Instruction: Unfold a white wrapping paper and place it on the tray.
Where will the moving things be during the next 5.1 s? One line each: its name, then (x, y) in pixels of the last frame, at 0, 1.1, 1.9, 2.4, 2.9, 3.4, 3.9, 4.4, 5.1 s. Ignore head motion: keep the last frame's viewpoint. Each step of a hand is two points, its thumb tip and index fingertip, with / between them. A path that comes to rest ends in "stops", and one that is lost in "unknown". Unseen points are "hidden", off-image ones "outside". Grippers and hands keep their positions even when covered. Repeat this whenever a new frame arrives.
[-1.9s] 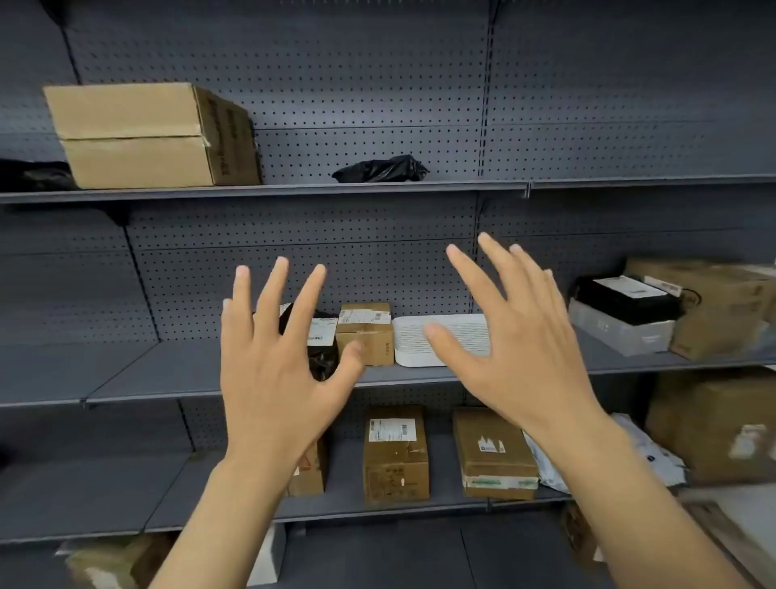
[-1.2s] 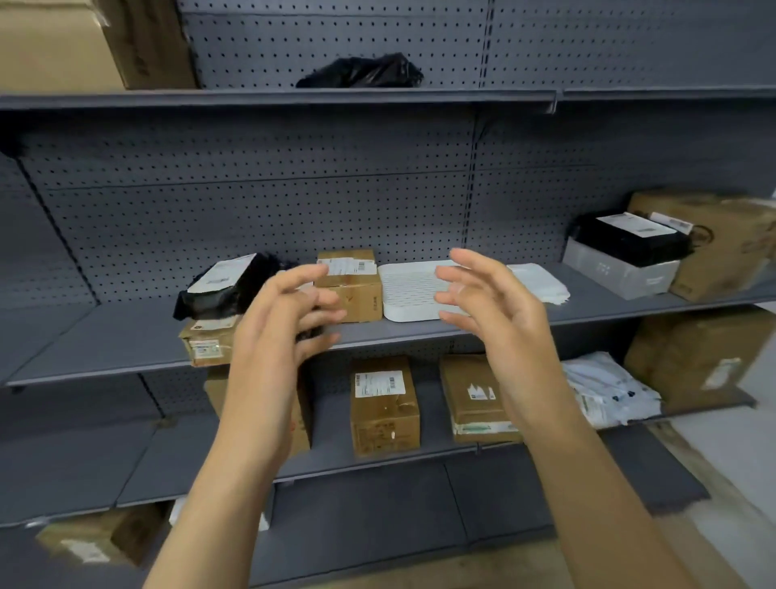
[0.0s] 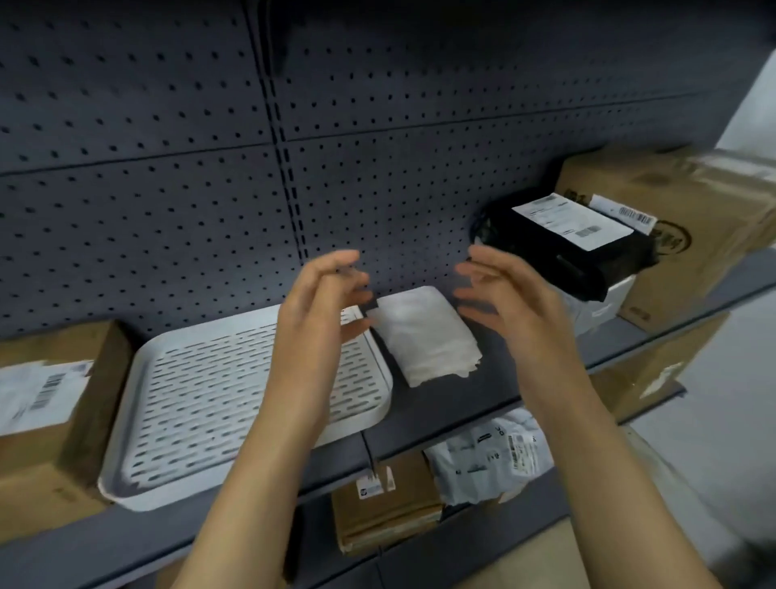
white wrapping paper sheet: (424, 334) (441, 321) (458, 252) (385, 219) (162, 266) (55, 310) (90, 293) (117, 314) (142, 250)
left hand: (348, 274)/(365, 256) (417, 284)/(432, 285) (430, 229)/(414, 209) (337, 181)/(336, 190) (154, 245)/(197, 215) (88, 262)/(116, 233) (37, 263)/(6, 209) outside (265, 353)/(191, 210)
right hand: (479, 276)/(470, 253) (455, 306)/(446, 300) (461, 233)/(454, 212) (390, 186)/(389, 165) (139, 294)/(159, 228) (122, 262)/(126, 291) (191, 186)/(209, 231) (222, 173)/(209, 212) (208, 156)/(193, 199)

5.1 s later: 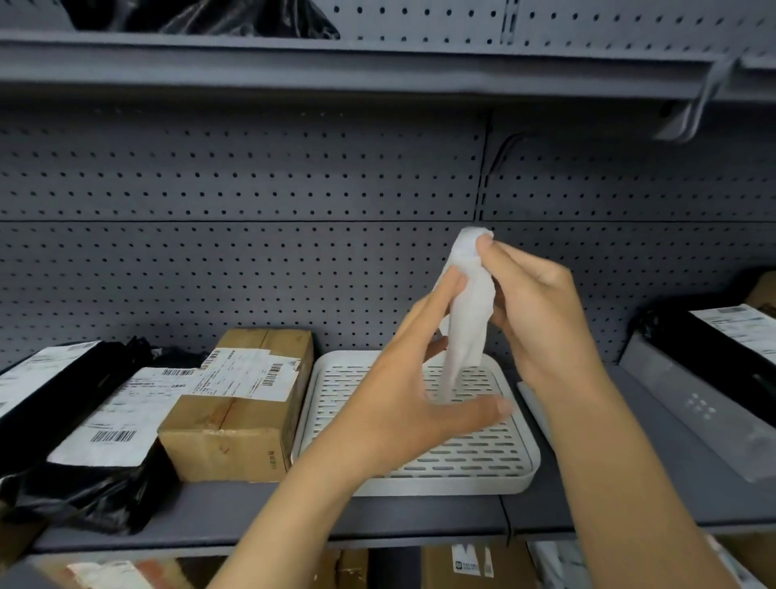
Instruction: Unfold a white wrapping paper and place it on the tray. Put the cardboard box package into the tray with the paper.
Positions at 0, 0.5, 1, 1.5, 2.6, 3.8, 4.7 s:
white wrapping paper sheet: (468, 306) (424, 335) (427, 373) (411, 357) (419, 413) (415, 421) (380, 434)
left hand: (502, 398)/(464, 277) (404, 267)/(426, 277) (405, 286)/(431, 288) (300, 236)/(304, 271) (328, 326)/(318, 335) (398, 398)/(381, 371) (132, 336)/(143, 305)
right hand: (482, 241)/(457, 267) (409, 316)/(413, 291) (437, 285)/(430, 283) (531, 235)/(517, 244) (498, 328)/(499, 332) (442, 396)/(444, 371) (257, 326)/(248, 291)

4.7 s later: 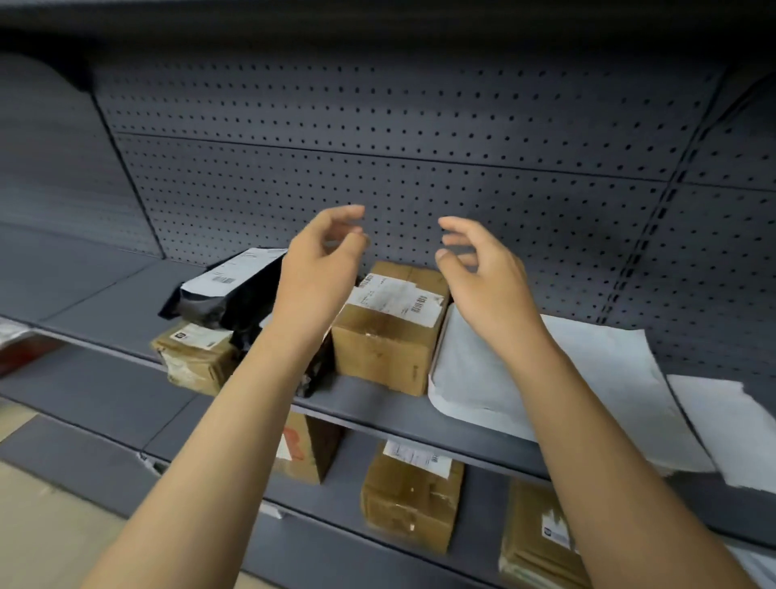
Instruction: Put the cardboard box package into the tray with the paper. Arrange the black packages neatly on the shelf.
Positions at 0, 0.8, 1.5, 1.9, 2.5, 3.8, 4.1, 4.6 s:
short cardboard box with white label: (390, 325) (390, 325) (392, 321) (398, 286) (503, 273) (555, 362) (575, 354) (575, 354)
left hand: (358, 234)/(370, 210) (352, 268)/(363, 249) (366, 288)/(374, 266) (344, 248)/(353, 235) (448, 226)/(444, 207) (544, 309)/(527, 292) (475, 251)/(491, 246) (311, 236)/(327, 224)
right hand: (447, 246)/(441, 215) (436, 271)/(439, 250) (424, 301)/(438, 287) (442, 277)/(452, 242) (572, 263)/(568, 230) (631, 331)/(614, 315) (610, 276)/(592, 254) (424, 251)/(416, 228)

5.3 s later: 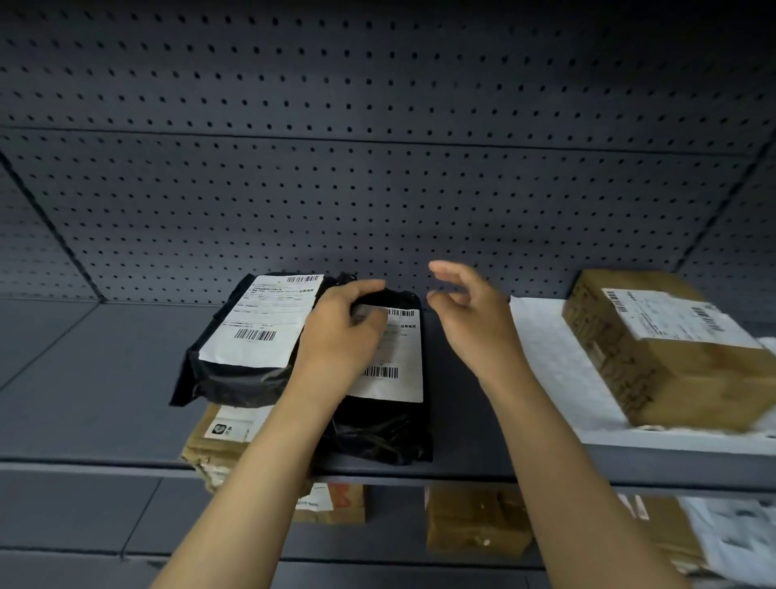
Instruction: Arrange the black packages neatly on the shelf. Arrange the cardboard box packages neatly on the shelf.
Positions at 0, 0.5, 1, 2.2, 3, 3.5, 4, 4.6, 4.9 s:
black package with white label: (257, 336) (257, 336) (257, 337) outside outside stops
long taped cardboard box: (228, 440) (228, 440) (228, 440) (228, 440) (228, 440) (228, 440) (253, 385) (203, 357) (23, 326)
left hand: (380, 306)/(388, 278) (214, 280)/(217, 259) (228, 308)/(250, 302) outside outside (176, 288)/(186, 257) (246, 349)/(257, 329) (194, 324)/(205, 293) (32, 293)/(55, 270)
right hand: (433, 291)/(426, 263) (316, 285)/(315, 254) (291, 315)/(311, 285) outside outside/(7, 216) (253, 303)/(264, 267) (271, 353)/(297, 318) (244, 321)/(281, 285) (128, 281)/(161, 254)

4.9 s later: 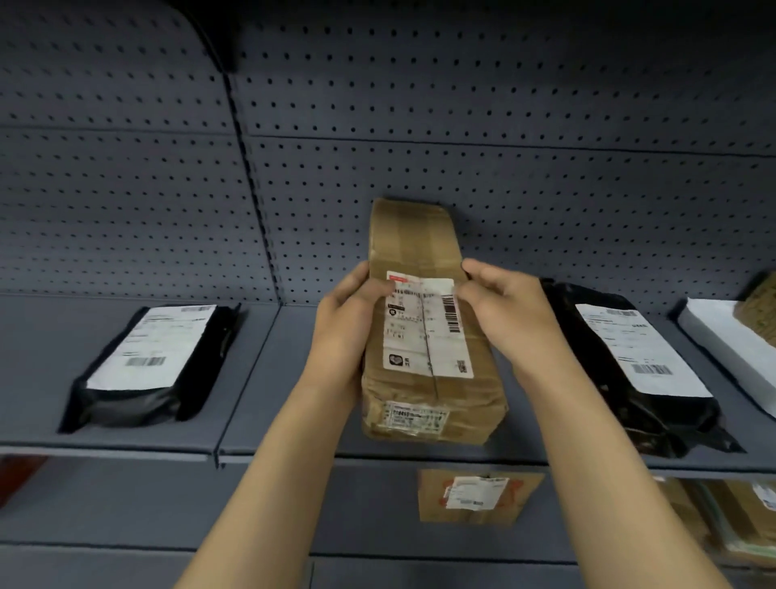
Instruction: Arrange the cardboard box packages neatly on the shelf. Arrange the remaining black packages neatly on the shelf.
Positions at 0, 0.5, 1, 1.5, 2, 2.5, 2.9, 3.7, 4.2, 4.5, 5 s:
long taped cardboard box: (424, 322) (99, 332) (86, 365) stops
wide black package with white label: (637, 358) (637, 358) (637, 358) (637, 358) (637, 358) (619, 357) (640, 339) (298, 340) (280, 382) (296, 383) (296, 383)
left hand: (392, 292)/(406, 271) (60, 290)/(86, 272) (85, 319)/(48, 272) (250, 238)/(255, 206) (567, 284)/(554, 262) (609, 343)/(584, 311) (623, 320)/(590, 292) (259, 332)/(274, 300) (248, 381)/(244, 336) (291, 317)/(287, 283) (522, 307)/(516, 281)
right hand: (457, 281)/(461, 256) (153, 297)/(178, 263) (125, 313)/(149, 290) (323, 246)/(325, 217) (647, 276)/(639, 246) (668, 352)/(652, 333) (695, 323)/(676, 298) (334, 328)/(311, 310) (299, 376)/(290, 355) (347, 319)/(343, 295) (591, 306)/(582, 283)

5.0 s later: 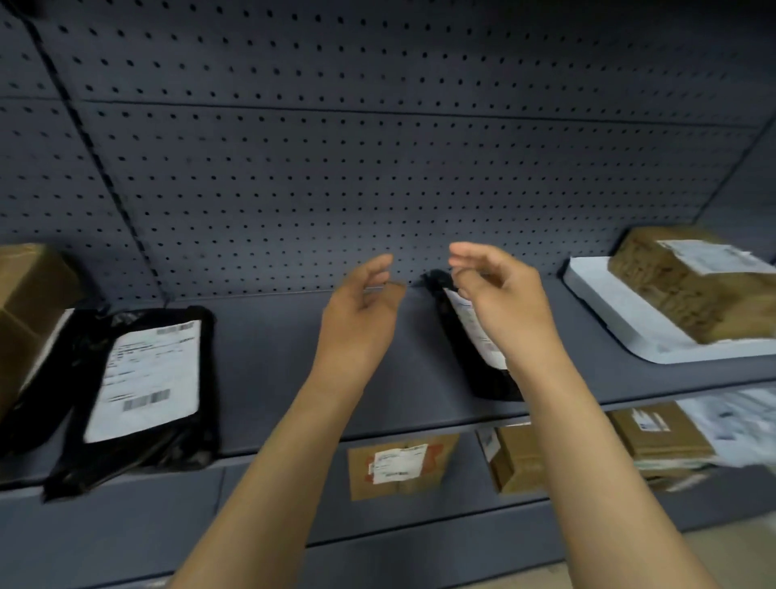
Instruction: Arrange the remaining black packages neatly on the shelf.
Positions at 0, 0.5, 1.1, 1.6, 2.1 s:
small black package with white label: (475, 338) (520, 331) (446, 303) (145, 333) (100, 373)
left hand: (394, 275)/(391, 250) (493, 333)/(475, 294) (406, 302)/(420, 283) (102, 333)/(125, 294) (89, 381)/(33, 309)
right hand: (461, 268)/(450, 246) (537, 314)/(534, 293) (463, 297)/(456, 269) (214, 323)/(218, 288) (159, 360)/(178, 320)

